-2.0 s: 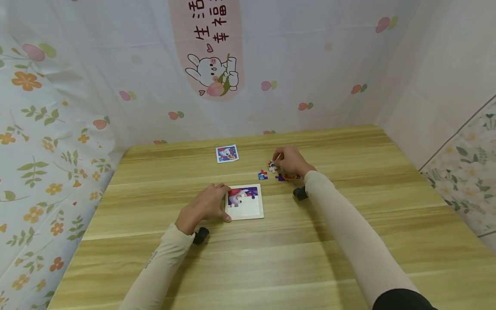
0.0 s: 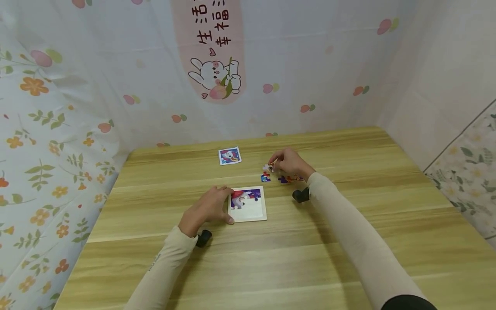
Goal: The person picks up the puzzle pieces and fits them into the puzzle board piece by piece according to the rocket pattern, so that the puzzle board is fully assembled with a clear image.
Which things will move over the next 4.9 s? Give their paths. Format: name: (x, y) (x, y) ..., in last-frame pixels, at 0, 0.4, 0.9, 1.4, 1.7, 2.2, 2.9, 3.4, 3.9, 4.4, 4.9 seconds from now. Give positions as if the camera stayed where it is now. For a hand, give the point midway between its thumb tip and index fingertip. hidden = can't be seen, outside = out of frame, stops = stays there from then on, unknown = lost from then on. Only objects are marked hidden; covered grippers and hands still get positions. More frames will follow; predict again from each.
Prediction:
white and orange puzzle piece: (268, 170) (263, 166) (262, 167) (257, 177) (255, 185) (246, 199) (245, 203) stops
right hand: (275, 166) (268, 165) (264, 168) (259, 174) (255, 178) (249, 193) (248, 197) (246, 200) (247, 198) (248, 198) (257, 191)

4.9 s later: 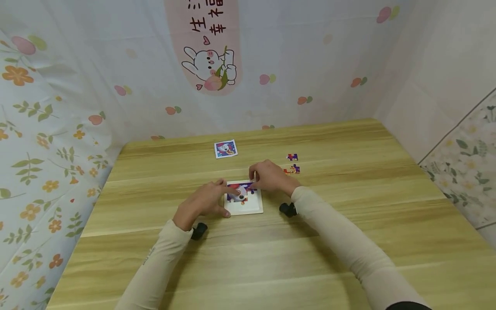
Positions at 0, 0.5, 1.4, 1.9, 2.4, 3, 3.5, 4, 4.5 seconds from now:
purple and red puzzle piece: (292, 157) (292, 156) (292, 156) (291, 157) (285, 162) (272, 173) (262, 184) (253, 193) (252, 194)
right hand: (253, 185) (281, 161) (298, 157) (300, 154) (292, 158) (280, 170) (266, 181) (257, 189) (255, 190)

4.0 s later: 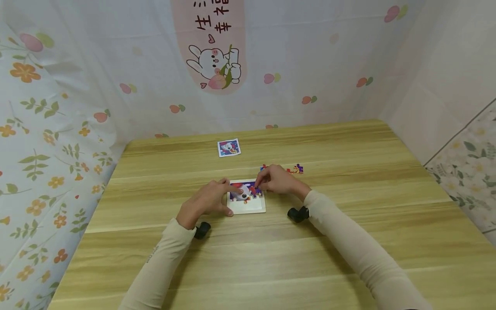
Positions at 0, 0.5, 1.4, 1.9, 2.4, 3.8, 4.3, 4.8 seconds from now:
right hand: (260, 188) (258, 190) (259, 189) (255, 196) (256, 196) (269, 170) (269, 168) (266, 163)

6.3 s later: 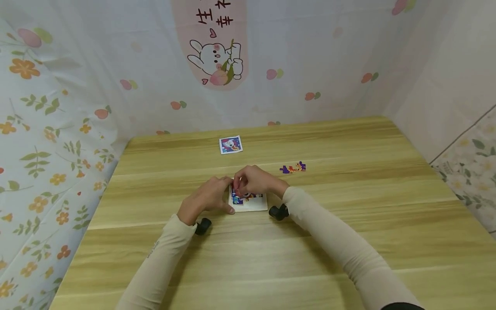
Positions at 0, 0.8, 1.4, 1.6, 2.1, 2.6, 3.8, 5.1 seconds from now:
purple puzzle piece with orange tip: (287, 170) (287, 170) (287, 170) (287, 170) (287, 170) (287, 170) (283, 172) (264, 190)
right hand: (240, 193) (238, 199) (240, 203) (240, 204) (252, 193) (291, 172) (290, 169) (268, 188)

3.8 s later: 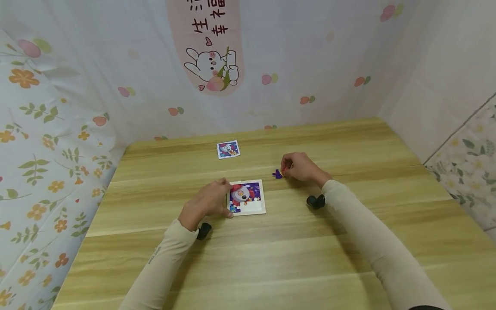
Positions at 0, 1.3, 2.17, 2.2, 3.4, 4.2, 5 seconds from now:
purple puzzle piece with orange tip: (279, 174) (260, 192) (247, 204) (247, 205) (245, 207) stops
right hand: (287, 172) (266, 191) (251, 201) (251, 201) (249, 204) (246, 207) (246, 210)

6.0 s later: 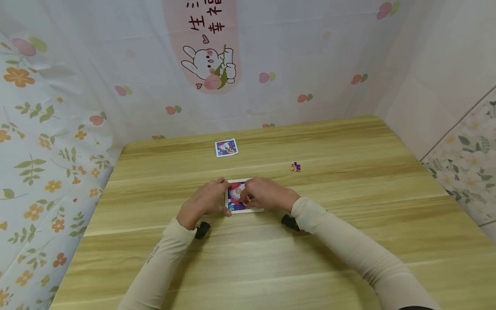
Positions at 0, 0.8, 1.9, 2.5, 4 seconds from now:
orange and purple corner puzzle piece: (295, 167) (295, 167) (296, 166) (295, 167) (254, 199)
right hand: (247, 206) (246, 204) (300, 168) (300, 169) (261, 200)

